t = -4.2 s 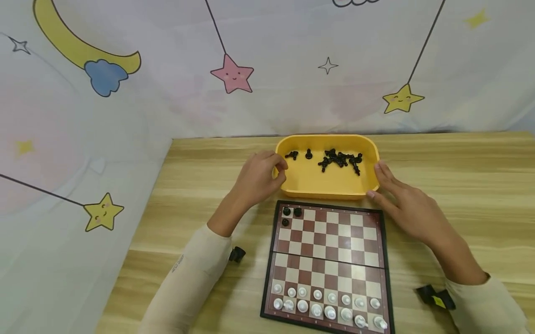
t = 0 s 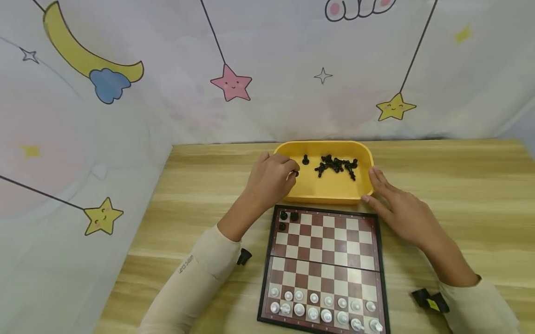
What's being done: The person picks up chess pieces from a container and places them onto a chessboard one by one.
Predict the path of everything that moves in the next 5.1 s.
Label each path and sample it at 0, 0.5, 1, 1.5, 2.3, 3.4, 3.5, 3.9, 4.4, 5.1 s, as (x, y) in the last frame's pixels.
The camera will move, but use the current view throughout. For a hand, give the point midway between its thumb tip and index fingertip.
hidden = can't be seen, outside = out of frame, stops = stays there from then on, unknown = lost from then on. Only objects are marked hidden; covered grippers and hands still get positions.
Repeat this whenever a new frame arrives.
black chess pawn: (296, 173) (294, 173) (293, 177) (292, 186) (293, 205) (295, 226) stops
left hand: (290, 171) (289, 170) (287, 175) (287, 183) (287, 203) (290, 223) stops

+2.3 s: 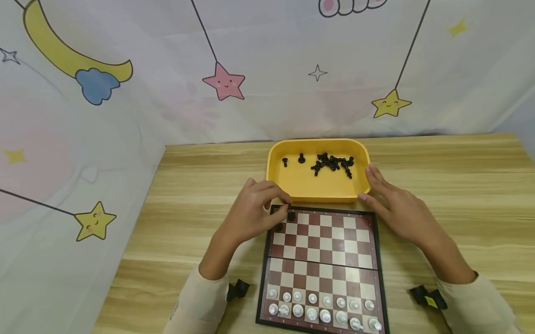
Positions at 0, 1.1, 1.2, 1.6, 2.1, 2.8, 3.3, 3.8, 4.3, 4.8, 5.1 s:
black chess pawn: (289, 205) (292, 226) stops
left hand: (283, 204) (287, 224) (287, 224) (288, 224) (288, 227) (288, 227) (289, 225) (286, 211) (282, 186) (283, 169) (285, 160)

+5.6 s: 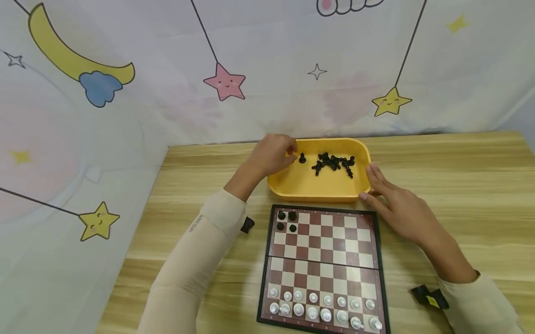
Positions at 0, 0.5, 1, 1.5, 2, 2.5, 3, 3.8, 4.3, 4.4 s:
black chess bishop: (302, 159) (302, 159) (303, 159) (301, 160) (301, 160) (301, 160) (300, 160) (294, 163) (296, 170) (295, 171)

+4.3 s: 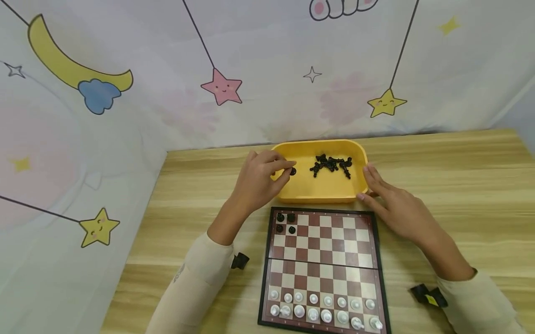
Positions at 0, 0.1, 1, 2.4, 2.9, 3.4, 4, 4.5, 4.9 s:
black chess bishop: (293, 172) (292, 172) (292, 183) (298, 208) (300, 214) (302, 216) stops
left hand: (288, 167) (288, 168) (286, 180) (294, 204) (294, 211) stops

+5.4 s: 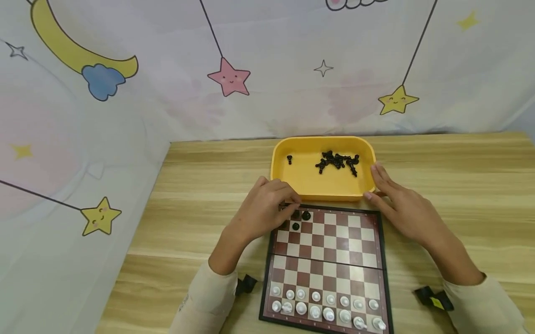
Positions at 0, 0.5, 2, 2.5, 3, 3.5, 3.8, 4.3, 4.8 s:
black chess pawn: (289, 160) (289, 160) (289, 160) hidden hidden hidden hidden hidden (304, 162)
left hand: (294, 204) (289, 196) (288, 160) (287, 162) (287, 161) (287, 158) (288, 159) (291, 156) (297, 160)

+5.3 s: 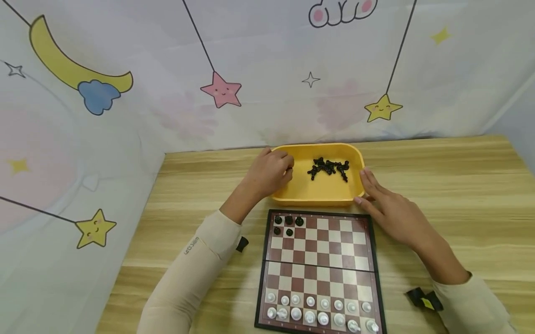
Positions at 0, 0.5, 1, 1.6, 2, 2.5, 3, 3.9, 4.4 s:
black chess pawn: (294, 170) (293, 172) (294, 173) (295, 178) (298, 184) (297, 188) (295, 192) (294, 208) (299, 218)
left hand: (285, 168) (286, 171) (287, 173) (289, 178) (291, 184) (289, 188) (288, 193) (290, 208) (295, 218)

